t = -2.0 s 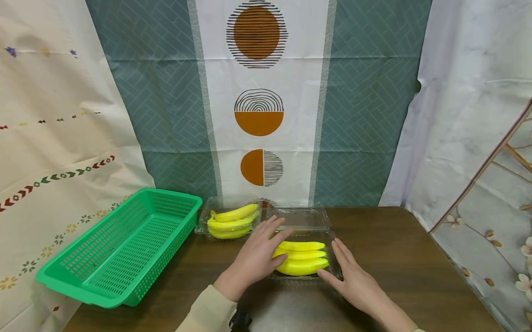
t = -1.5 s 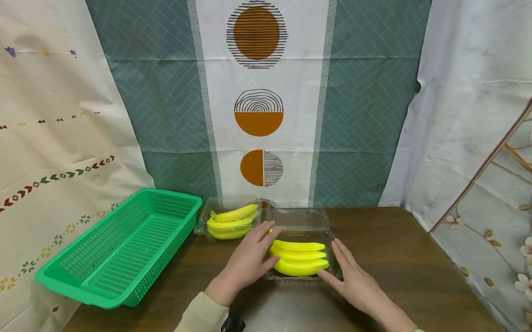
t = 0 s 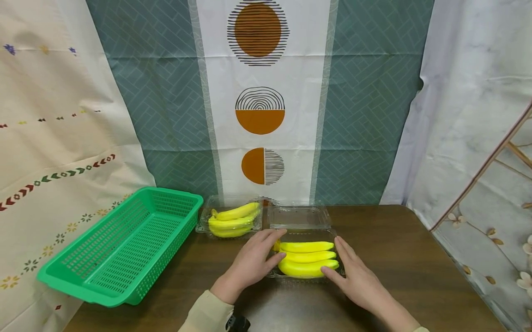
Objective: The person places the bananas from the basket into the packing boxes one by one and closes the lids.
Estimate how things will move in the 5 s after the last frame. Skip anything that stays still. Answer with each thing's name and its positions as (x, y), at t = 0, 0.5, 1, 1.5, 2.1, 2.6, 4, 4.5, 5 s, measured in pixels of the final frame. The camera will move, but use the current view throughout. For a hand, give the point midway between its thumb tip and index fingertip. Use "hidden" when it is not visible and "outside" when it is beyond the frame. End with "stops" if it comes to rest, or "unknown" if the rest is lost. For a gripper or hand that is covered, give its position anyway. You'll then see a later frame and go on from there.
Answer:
left hand: (283, 243) (275, 228) (274, 227) (270, 231) (272, 231) (274, 230) (275, 222) (275, 219) (273, 216)
right hand: (326, 252) (331, 238) (329, 231) (327, 230) unknown

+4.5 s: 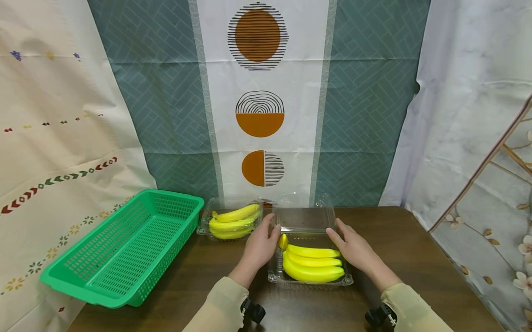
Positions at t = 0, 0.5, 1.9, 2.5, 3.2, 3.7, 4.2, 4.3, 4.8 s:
left hand: (275, 220) (273, 218) (270, 209) (270, 211) (272, 219) (273, 227) (272, 234) stops
right hand: (331, 226) (334, 222) (336, 213) (339, 216) (343, 221) (345, 225) (346, 230) (347, 231) (350, 234)

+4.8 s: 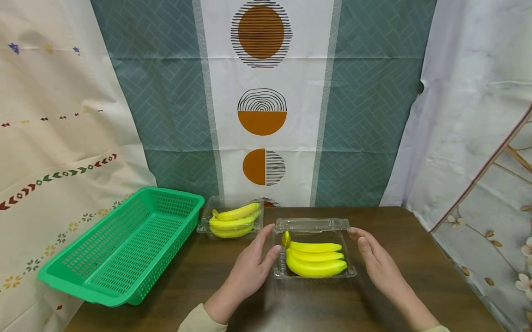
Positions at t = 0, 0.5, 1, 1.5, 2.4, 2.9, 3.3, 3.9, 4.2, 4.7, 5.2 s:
bunch of yellow bananas: (315, 259) (314, 255) (315, 251) (313, 246) (315, 242) stops
left hand: (275, 236) (276, 238) (277, 241) (277, 244) (279, 248) (277, 248) stops
right hand: (352, 234) (350, 236) (350, 238) (349, 240) (346, 244) (342, 246) stops

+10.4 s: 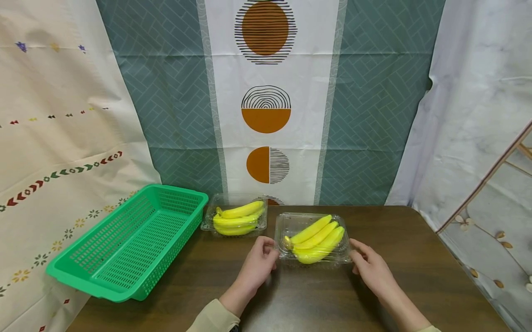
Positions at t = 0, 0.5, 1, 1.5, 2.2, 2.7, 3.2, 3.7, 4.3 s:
left hand: (275, 249) (273, 244) (273, 240) (274, 238) (277, 239) (279, 240) (285, 243) (293, 250) (296, 254)
right hand: (348, 246) (348, 242) (348, 240) (345, 239) (339, 242) (333, 247) (327, 253) (324, 255) (323, 258)

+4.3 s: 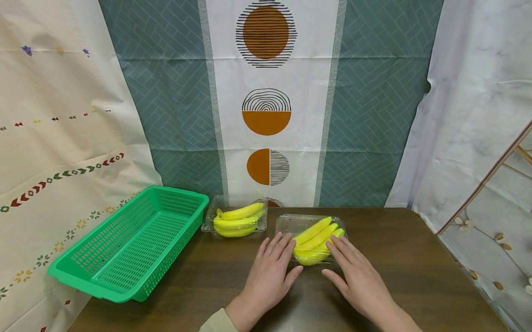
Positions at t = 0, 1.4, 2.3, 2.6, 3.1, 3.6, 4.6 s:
clear plastic clamshell box: (313, 240) (309, 235) (305, 228) (303, 225) (300, 220) (298, 217) (297, 215)
bunch of yellow bananas: (315, 241) (312, 236) (309, 228) (308, 225) (305, 220) (303, 217) (302, 215)
left hand: (296, 255) (294, 250) (291, 241) (290, 237) (287, 232) (286, 227) (285, 224)
right hand: (323, 259) (320, 253) (317, 244) (314, 241) (311, 235) (310, 230) (308, 227)

